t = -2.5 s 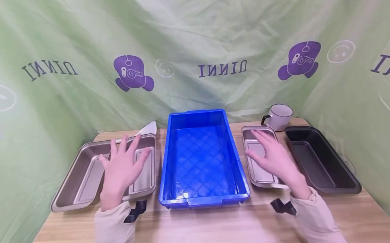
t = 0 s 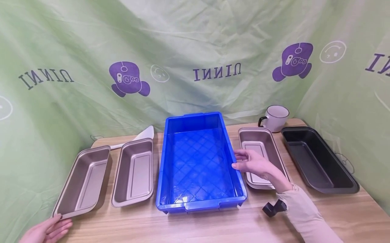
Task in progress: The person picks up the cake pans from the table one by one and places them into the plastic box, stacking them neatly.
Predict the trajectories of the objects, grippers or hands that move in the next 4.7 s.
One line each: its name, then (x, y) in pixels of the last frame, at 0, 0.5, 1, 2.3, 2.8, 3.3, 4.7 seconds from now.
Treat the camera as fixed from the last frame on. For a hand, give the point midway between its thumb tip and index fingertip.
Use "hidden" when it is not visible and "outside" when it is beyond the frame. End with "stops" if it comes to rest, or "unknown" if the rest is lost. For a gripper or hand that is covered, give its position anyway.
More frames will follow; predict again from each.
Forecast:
bronze metal loaf pan: (84, 180) (86, 179) (82, 175) (132, 131) (158, 130) (183, 137) (199, 148)

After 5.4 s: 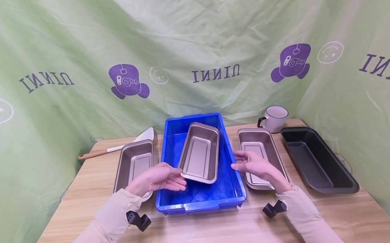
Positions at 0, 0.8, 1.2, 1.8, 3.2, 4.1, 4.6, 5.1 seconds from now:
bronze metal loaf pan: (135, 169) (135, 169) (135, 169) (135, 169) (135, 169) (134, 173) (135, 170) (125, 160)
left hand: (183, 177) (175, 167) (164, 163) (136, 168) (113, 213) (119, 211) (123, 205) (119, 198)

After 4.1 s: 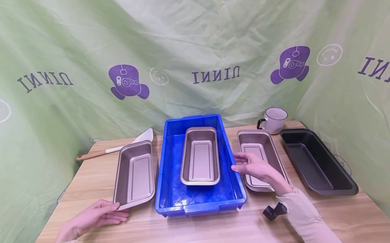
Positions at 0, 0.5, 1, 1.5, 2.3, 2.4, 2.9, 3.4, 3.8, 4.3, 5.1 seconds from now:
bronze metal loaf pan: (135, 174) (137, 171) (127, 162) (132, 148) (160, 136) (165, 136) (189, 139) (198, 147) (201, 150) (202, 152) (205, 156)
left hand: (118, 212) (122, 207) (118, 200) (123, 189) (150, 172) (155, 171) (178, 170) (184, 173) (189, 174) (187, 178) (181, 174)

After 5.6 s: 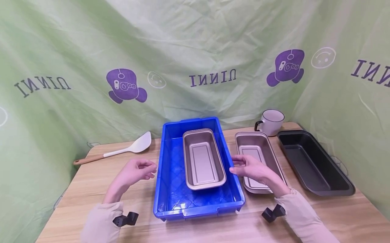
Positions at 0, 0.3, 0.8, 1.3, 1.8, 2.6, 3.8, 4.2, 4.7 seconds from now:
bronze metal loaf pan: (259, 161) (259, 161) (259, 161) (259, 161) (259, 161) (259, 161) (252, 160) (251, 157) (254, 154)
right hand: (230, 165) (230, 165) (230, 164) (233, 162) (254, 160) (290, 186) (275, 189) (274, 182) (277, 176)

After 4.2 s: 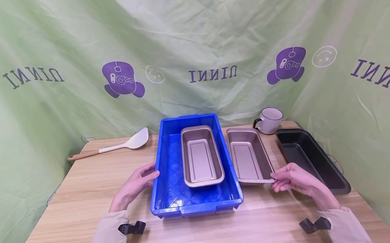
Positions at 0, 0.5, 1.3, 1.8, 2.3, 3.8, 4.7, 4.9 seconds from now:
bronze metal loaf pan: (250, 156) (253, 152) (248, 135) (233, 132) (214, 133) (199, 152) (199, 156) (199, 156)
right hand: (273, 180) (275, 175) (269, 164) (253, 160) (235, 160) (218, 173) (226, 159) (234, 159)

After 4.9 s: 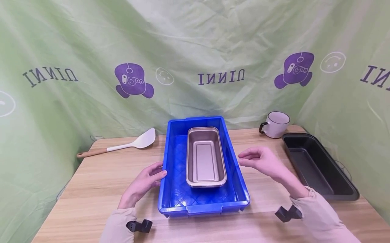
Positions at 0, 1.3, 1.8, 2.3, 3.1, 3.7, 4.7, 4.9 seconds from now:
black loaf pan: (317, 166) (317, 166) hidden hidden (305, 166) (295, 154) (255, 128) (247, 127)

